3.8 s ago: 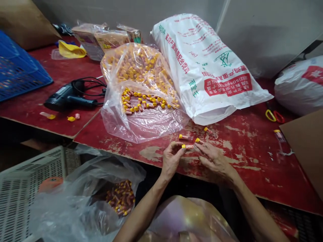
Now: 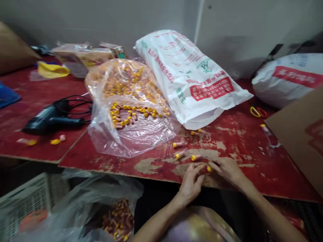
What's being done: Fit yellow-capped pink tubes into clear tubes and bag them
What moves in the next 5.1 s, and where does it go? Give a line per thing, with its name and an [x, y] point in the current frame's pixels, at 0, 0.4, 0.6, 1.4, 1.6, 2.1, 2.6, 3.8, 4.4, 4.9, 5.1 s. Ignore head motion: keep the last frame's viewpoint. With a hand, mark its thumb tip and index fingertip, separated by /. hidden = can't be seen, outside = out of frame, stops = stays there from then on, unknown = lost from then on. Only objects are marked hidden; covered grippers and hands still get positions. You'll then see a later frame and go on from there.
yellow-capped pink tube: [210, 169] [213, 150] [202, 138] [195, 137] stops
yellow-capped pink tube: hidden hidden hidden [154, 134] [157, 135] [189, 151] [211, 153] [208, 134] stops
yellow-capped pink tube: hidden hidden hidden hidden hidden hidden hidden [157, 122] [192, 150] [213, 154] [215, 156]
left hand: [201, 175]/[207, 166] [166, 138]/[170, 137] [156, 122]/[155, 120] [153, 134]/[150, 133] [154, 135]/[151, 135] [188, 151]/[188, 148] [199, 156]/[203, 150] [157, 126]/[154, 127] [189, 152]/[188, 149] [197, 162]/[202, 153] [190, 157]/[195, 155]
right hand: [209, 161]/[209, 165] [213, 148]/[214, 152] [207, 141]/[206, 141] [199, 107]/[198, 104] [204, 115]/[204, 112] [189, 152]/[187, 151] [207, 148]/[208, 151] [198, 115]/[198, 115] [193, 153]/[188, 149] [213, 153]/[216, 156] [212, 150]/[211, 153]

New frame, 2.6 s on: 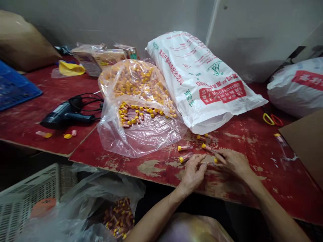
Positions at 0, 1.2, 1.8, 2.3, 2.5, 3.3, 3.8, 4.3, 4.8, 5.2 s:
yellow-capped pink tube: [217, 160] [214, 139] stops
yellow-capped pink tube: hidden [163, 125] [198, 157] [219, 162] [222, 165] [233, 174] stops
yellow-capped pink tube: hidden hidden hidden hidden hidden hidden [173, 128] [223, 153] [255, 156] [250, 151]
left hand: [205, 163]/[210, 157] [163, 128]/[160, 128] [194, 158]/[194, 155] [203, 169]/[208, 161] [195, 164]/[201, 162] [171, 117]/[174, 116] [168, 134]/[166, 134] [198, 158]/[198, 152] [213, 170]/[212, 156] [219, 179]/[226, 177]
right hand: [214, 154]/[215, 158] [205, 119]/[205, 118] [199, 159]/[194, 155] [219, 160]/[222, 164] [218, 158]/[217, 160] [214, 123]/[213, 123] [214, 123]/[215, 120] [205, 159]/[204, 156] [225, 157]/[225, 156] [229, 155]/[228, 155]

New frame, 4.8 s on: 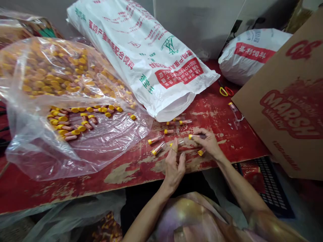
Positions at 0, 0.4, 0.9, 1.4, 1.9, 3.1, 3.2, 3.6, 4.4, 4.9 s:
yellow-capped pink tube in clear tube: [176, 144] [176, 144] [176, 144] [176, 144] [176, 144] [179, 150] [180, 150] [174, 160] [177, 164] [179, 161]
yellow-capped pink tube: [202, 152] [202, 152] [202, 152] [202, 143] [205, 143] [180, 181] [177, 175] [173, 165] [174, 170] [176, 170]
yellow-capped pink tube: [195, 137] [199, 130] [201, 125] [207, 108] [207, 108] hidden hidden hidden hidden [193, 146]
left hand: [183, 154]/[180, 141] [191, 159]/[196, 154] [177, 157]/[180, 153] [177, 160]/[178, 157] [187, 159]/[187, 158] [181, 163]/[178, 157] [178, 158]/[176, 153] [174, 156]/[173, 148] [178, 158]/[178, 154] [177, 156]/[177, 146]
right hand: [192, 138]/[193, 137] [198, 134]/[198, 134] [203, 129]/[201, 124] [201, 144]/[203, 144] [203, 137]/[206, 142] [184, 146]/[186, 148] [180, 152]/[180, 152] [210, 98]/[210, 97] [195, 142]/[198, 144] [188, 149]/[186, 147]

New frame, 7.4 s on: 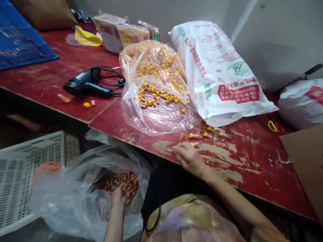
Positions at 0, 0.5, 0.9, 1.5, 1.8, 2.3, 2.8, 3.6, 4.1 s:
yellow-capped pink tube in clear tube: [195, 136] [195, 136] [195, 136] [193, 135] [203, 148] [200, 149] [191, 159] [196, 158] [194, 157]
yellow-capped pink tube in clear tube: [195, 144] [198, 146] [194, 148] [188, 152] [186, 153] [188, 154] [186, 156] [193, 156] [191, 157]
yellow-capped pink tube: [208, 135] [208, 135] [208, 135] [208, 135] [208, 135] [208, 135] [206, 135] [207, 148] [196, 155]
left hand: [128, 174]/[126, 175] [175, 157]/[174, 155] [199, 160]/[198, 162] [189, 147]/[187, 148] [188, 147]/[188, 145] [194, 148]/[194, 146] [191, 149]/[192, 147] [201, 149]/[198, 147] [196, 150]/[195, 150]
right hand: [177, 154]/[172, 150] [203, 149]/[202, 149] [209, 150]/[208, 153] [196, 135]/[195, 133] [203, 147]/[206, 150] [202, 148]/[201, 150] [208, 136]/[210, 135] [207, 146]/[207, 150] [223, 135]/[225, 133]

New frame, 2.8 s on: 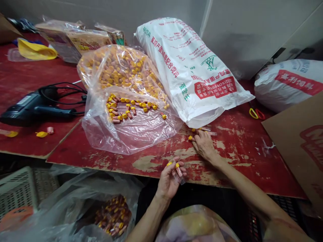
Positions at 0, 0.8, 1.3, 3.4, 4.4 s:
yellow-capped pink tube in clear tube: [173, 170] [180, 170] [177, 171] hidden hidden
yellow-capped pink tube in clear tube: [205, 128] [205, 128] [205, 128] hidden [184, 169]
yellow-capped pink tube: [193, 138] [195, 154] [182, 168] hidden hidden
left hand: [177, 162]/[178, 158] [186, 161]/[185, 157] [182, 163]/[181, 162] unknown
right hand: [195, 140]/[196, 138] [195, 152]/[196, 155] [210, 135]/[211, 133] [198, 151]/[203, 155] [207, 139]/[207, 135]

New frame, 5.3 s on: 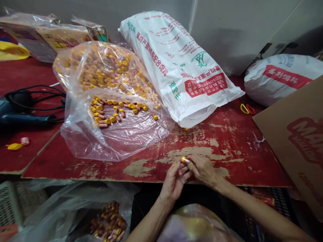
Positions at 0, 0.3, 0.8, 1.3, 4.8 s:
yellow-capped pink tube in clear tube: [180, 171] [174, 175] [176, 173] [178, 171] hidden
yellow-capped pink tube in clear tube: [189, 129] [189, 129] [195, 146] [190, 153] hidden
left hand: [182, 162]/[182, 159] [181, 167]/[177, 160] [183, 166]/[179, 161] [181, 160]/[180, 158] [151, 123]/[154, 121]
right hand: [188, 162]/[186, 162] [192, 136]/[190, 133] [193, 144]/[195, 145] [191, 155]/[189, 153] unknown

